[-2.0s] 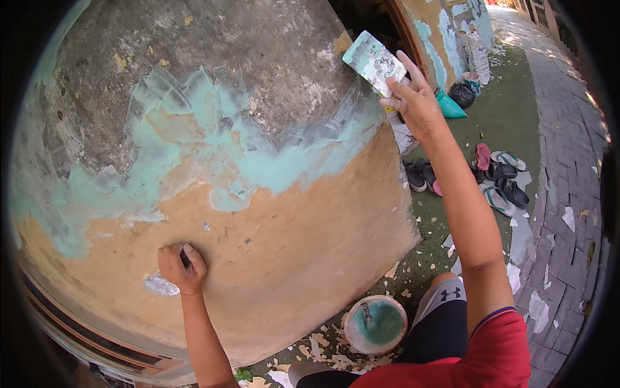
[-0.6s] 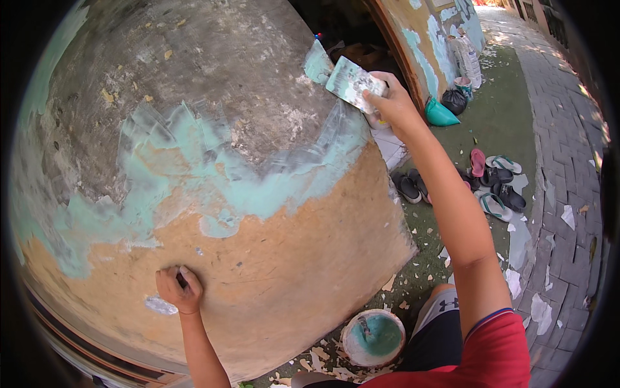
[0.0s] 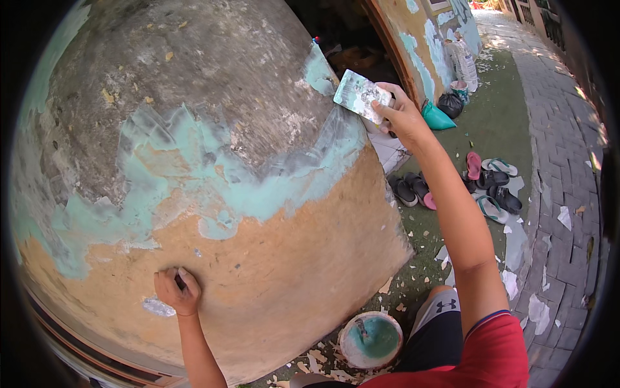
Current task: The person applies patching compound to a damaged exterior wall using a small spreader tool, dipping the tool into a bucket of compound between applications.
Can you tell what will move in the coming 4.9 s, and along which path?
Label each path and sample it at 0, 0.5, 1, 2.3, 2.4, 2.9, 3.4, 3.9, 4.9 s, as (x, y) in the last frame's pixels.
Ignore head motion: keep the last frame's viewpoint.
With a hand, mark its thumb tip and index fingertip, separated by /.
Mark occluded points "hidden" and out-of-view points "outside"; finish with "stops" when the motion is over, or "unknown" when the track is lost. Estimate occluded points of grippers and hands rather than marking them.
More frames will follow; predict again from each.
flat rectangular putty spreader: (363, 97) (374, 83) (358, 62) (340, 61) (348, 63) (349, 72) (347, 74) (322, 67) (341, 63)
right hand: (370, 101)/(373, 88) (382, 86)/(380, 71) (368, 59)/(357, 43) (353, 63)/(349, 47) (358, 65)/(354, 50) (357, 74)/(356, 59) (354, 77)/(353, 60) (337, 66)/(333, 46) (356, 65)/(353, 50)

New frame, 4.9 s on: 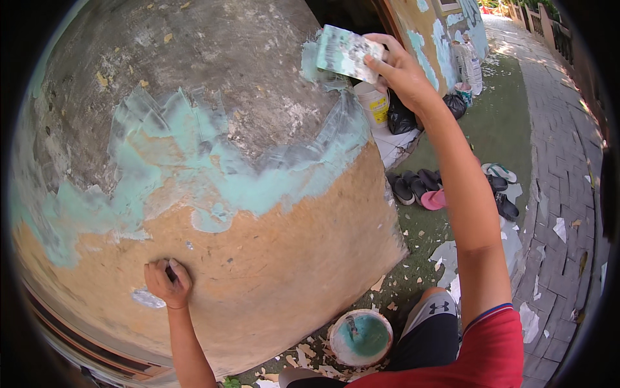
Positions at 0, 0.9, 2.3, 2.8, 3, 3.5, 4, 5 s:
flat rectangular putty spreader: (350, 54) (379, 96) (366, 338) (369, 339) (369, 337) (361, 275) (361, 77) (336, 95)
right hand: (365, 58)/(363, 43) (388, 97)/(390, 83) (368, 339)/(369, 339) (370, 336)/(372, 334) (371, 334)/(375, 329) (371, 270)/(366, 266) (376, 104)/(369, 81) (351, 119)/(333, 100)

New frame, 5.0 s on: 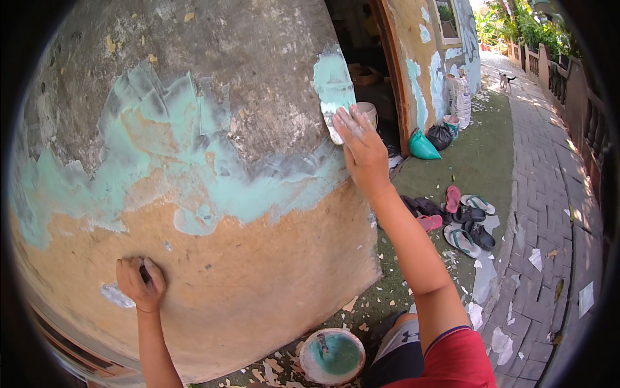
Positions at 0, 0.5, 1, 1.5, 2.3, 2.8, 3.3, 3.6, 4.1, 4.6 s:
flat rectangular putty spreader: (338, 112) (341, 105) (341, 104) (353, 76) (371, 114) (363, 117) (394, 120) (394, 148) (386, 261) (380, 285)
left hand: (142, 259)/(141, 261) (143, 259)/(141, 260) (142, 257)/(141, 259) (143, 258)/(142, 260) (143, 259)/(141, 260) (143, 258)/(141, 260) (146, 259)/(144, 262) (148, 259)/(145, 261) (151, 263)/(147, 262) (281, 355)/(272, 351)
right hand: (348, 138)/(336, 117) (347, 133)/(336, 111) (348, 135)/(338, 112) (358, 109)/(351, 83) (379, 144)/(372, 119) (372, 147)/(365, 122) (393, 137)/(399, 119) (394, 164)/(397, 152) (389, 264)/(388, 257) (384, 287)/(383, 282)

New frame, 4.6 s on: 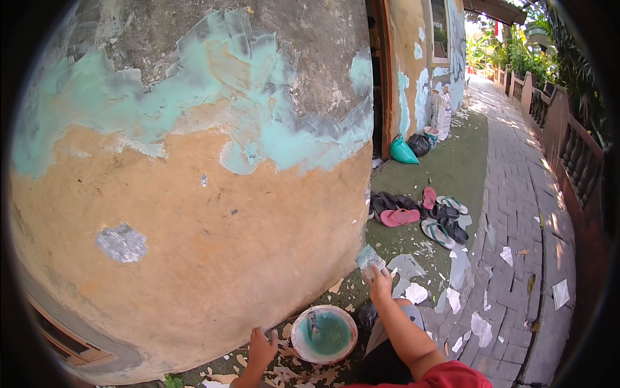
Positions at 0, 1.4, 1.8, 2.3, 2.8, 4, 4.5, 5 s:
flat rectangular putty spreader: (372, 263) (363, 268) (331, 23) (256, 19) outside hidden hidden (164, 318)
small bucket of teal compound: (324, 335) (300, 362) outside outside outside (108, 272) (88, 300) (96, 282)
left hand: (276, 332)/(266, 328) (282, 358)/(285, 364) outside outside (130, 383)/outside (87, 207)/(102, 253) (79, 227)/(93, 262) (77, 232)/(85, 258)
right hand: (375, 265)/(374, 261) (372, 271)/(365, 267) (317, 31)/(325, 17) (239, 30)/(256, 14) (201, 10)/outside (215, 352)/(224, 350) (186, 358)/(190, 352) (163, 299)/(184, 309)

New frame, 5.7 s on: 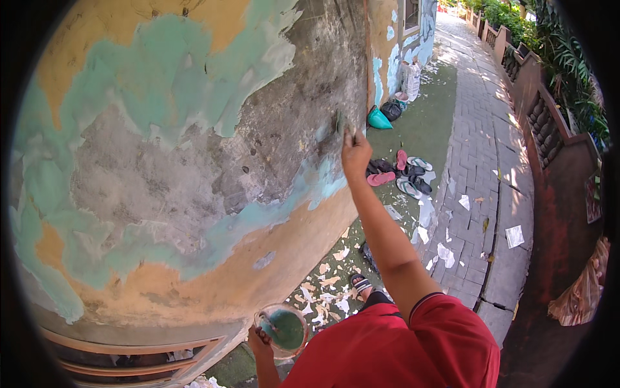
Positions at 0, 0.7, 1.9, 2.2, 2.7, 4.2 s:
flat rectangular putty spreader: (344, 128) (311, 158) (341, 139) (298, 153) (316, 143) (281, 211)
small bucket of teal compound: (281, 331) (271, 349) (273, 352) (272, 351) (271, 350) (276, 345)
left hand: (251, 324)/(259, 329) (243, 349)/(247, 354) (247, 348)/(251, 352) (247, 347)/(252, 351) (248, 348)/(252, 352) (253, 342)/(255, 347)
right hand: (343, 136)/(344, 133) (315, 162)/(316, 147) (338, 152)/(342, 138) (302, 168)/(303, 152) (308, 162)/(314, 146) (282, 226)/(281, 210)

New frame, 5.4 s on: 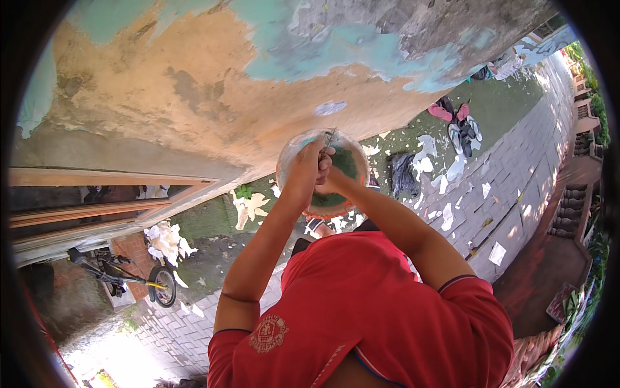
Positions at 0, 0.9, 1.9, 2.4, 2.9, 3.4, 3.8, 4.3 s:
flat rectangular putty spreader: hidden (415, 92) (455, 34) (459, 33) (476, 54) (466, 58) (418, 25) (399, 101)
small bucket of teal compound: (324, 173) (273, 188) hidden hidden hidden hidden hidden (280, 194)
left hand: (318, 137)/(331, 154) (226, 182)/(238, 189) unknown
right hand: (308, 182)/(306, 178) (424, 98)/(420, 87) (434, 41)/(454, 34) (438, 40)/(458, 32) (457, 57)/(474, 52) (450, 60)/(468, 54) (403, 47)/(424, 30) (407, 108)/(406, 107)

